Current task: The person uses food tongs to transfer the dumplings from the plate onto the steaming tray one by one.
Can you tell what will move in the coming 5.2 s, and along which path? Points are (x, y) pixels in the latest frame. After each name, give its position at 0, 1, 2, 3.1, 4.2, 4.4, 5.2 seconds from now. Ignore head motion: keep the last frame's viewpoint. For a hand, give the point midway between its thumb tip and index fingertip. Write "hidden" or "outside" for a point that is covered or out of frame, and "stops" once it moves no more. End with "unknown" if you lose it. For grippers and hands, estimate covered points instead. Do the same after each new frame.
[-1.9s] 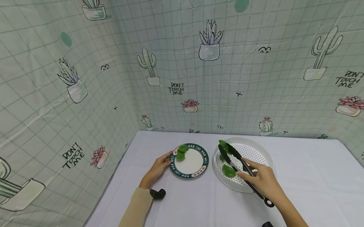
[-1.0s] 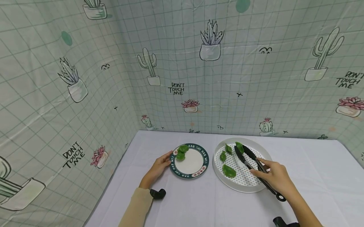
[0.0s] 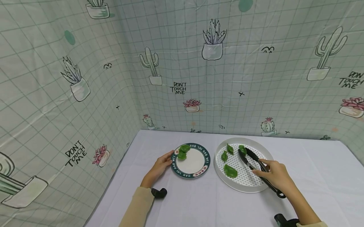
black and steel food tongs: (260, 170) (260, 168) (229, 171) (205, 175) (199, 173) stops
right hand: (256, 165) (255, 161) (224, 164) (203, 171) (198, 168) stops

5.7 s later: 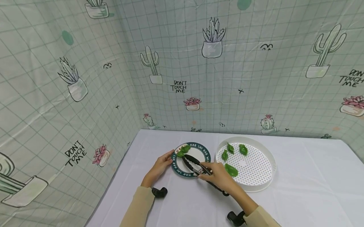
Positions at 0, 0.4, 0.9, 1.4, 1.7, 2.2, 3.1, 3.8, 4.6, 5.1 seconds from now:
black and steel food tongs: (204, 173) (203, 172) (200, 173) (197, 173) (198, 174) (202, 175) (195, 175) (196, 176) (196, 177) (201, 176)
right hand: (200, 168) (200, 167) (197, 168) (194, 169) (196, 169) (199, 170) (192, 170) (194, 171) (193, 172) (198, 171)

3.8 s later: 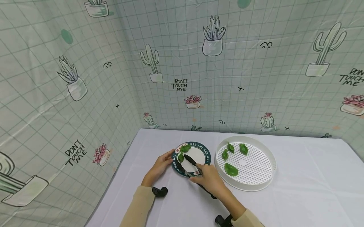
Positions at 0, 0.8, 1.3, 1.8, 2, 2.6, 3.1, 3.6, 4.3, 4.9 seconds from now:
black and steel food tongs: (197, 175) (197, 176) (201, 175) (212, 179) (219, 181) (245, 186) (261, 183) (264, 181) (264, 180) (265, 176)
green leaf-like dumpling: (180, 158) (181, 157) (183, 155) (191, 155) (196, 155) (219, 156) (235, 154) (239, 155) stops
right hand: (194, 170) (194, 171) (198, 170) (208, 173) (215, 174) (239, 178) (255, 175) (258, 173) (258, 174) (258, 168)

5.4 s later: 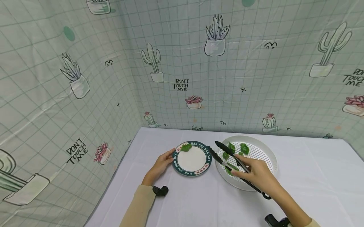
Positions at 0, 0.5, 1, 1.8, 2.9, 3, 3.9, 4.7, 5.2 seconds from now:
black and steel food tongs: (238, 169) (213, 166) (206, 166) (205, 166) (204, 165) (204, 165) (205, 168) (220, 175) (236, 182)
green leaf-like dumpling: (186, 148) (186, 148) (186, 148) (186, 148) (186, 148) (186, 148) (186, 151) (195, 152) (209, 155)
right hand: (233, 162) (211, 161) (205, 161) (202, 161) (202, 160) (202, 160) (202, 163) (214, 168) (230, 174)

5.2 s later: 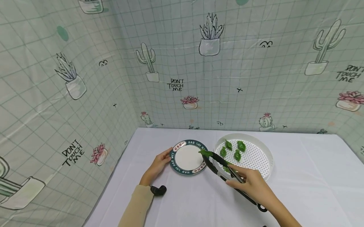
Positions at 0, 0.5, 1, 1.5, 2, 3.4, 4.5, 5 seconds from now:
black and steel food tongs: (233, 179) (256, 184) (275, 184) (280, 183) (279, 181) (278, 178) (246, 176) (223, 178)
green leaf-like dumpling: (206, 153) (227, 153) (244, 153) (251, 152) (251, 154) stops
right hand: (227, 172) (249, 174) (267, 175) (272, 173) (272, 172) (271, 169) (243, 170) (219, 172)

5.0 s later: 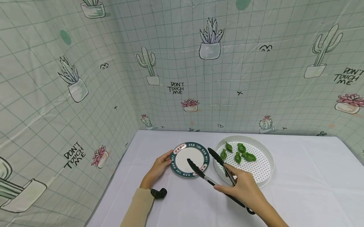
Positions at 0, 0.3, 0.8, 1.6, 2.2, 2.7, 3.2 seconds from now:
black and steel food tongs: (224, 180) (212, 182) (207, 179) (204, 180) stops
right hand: (219, 174) (209, 176) (204, 173) (203, 174) (202, 176) stops

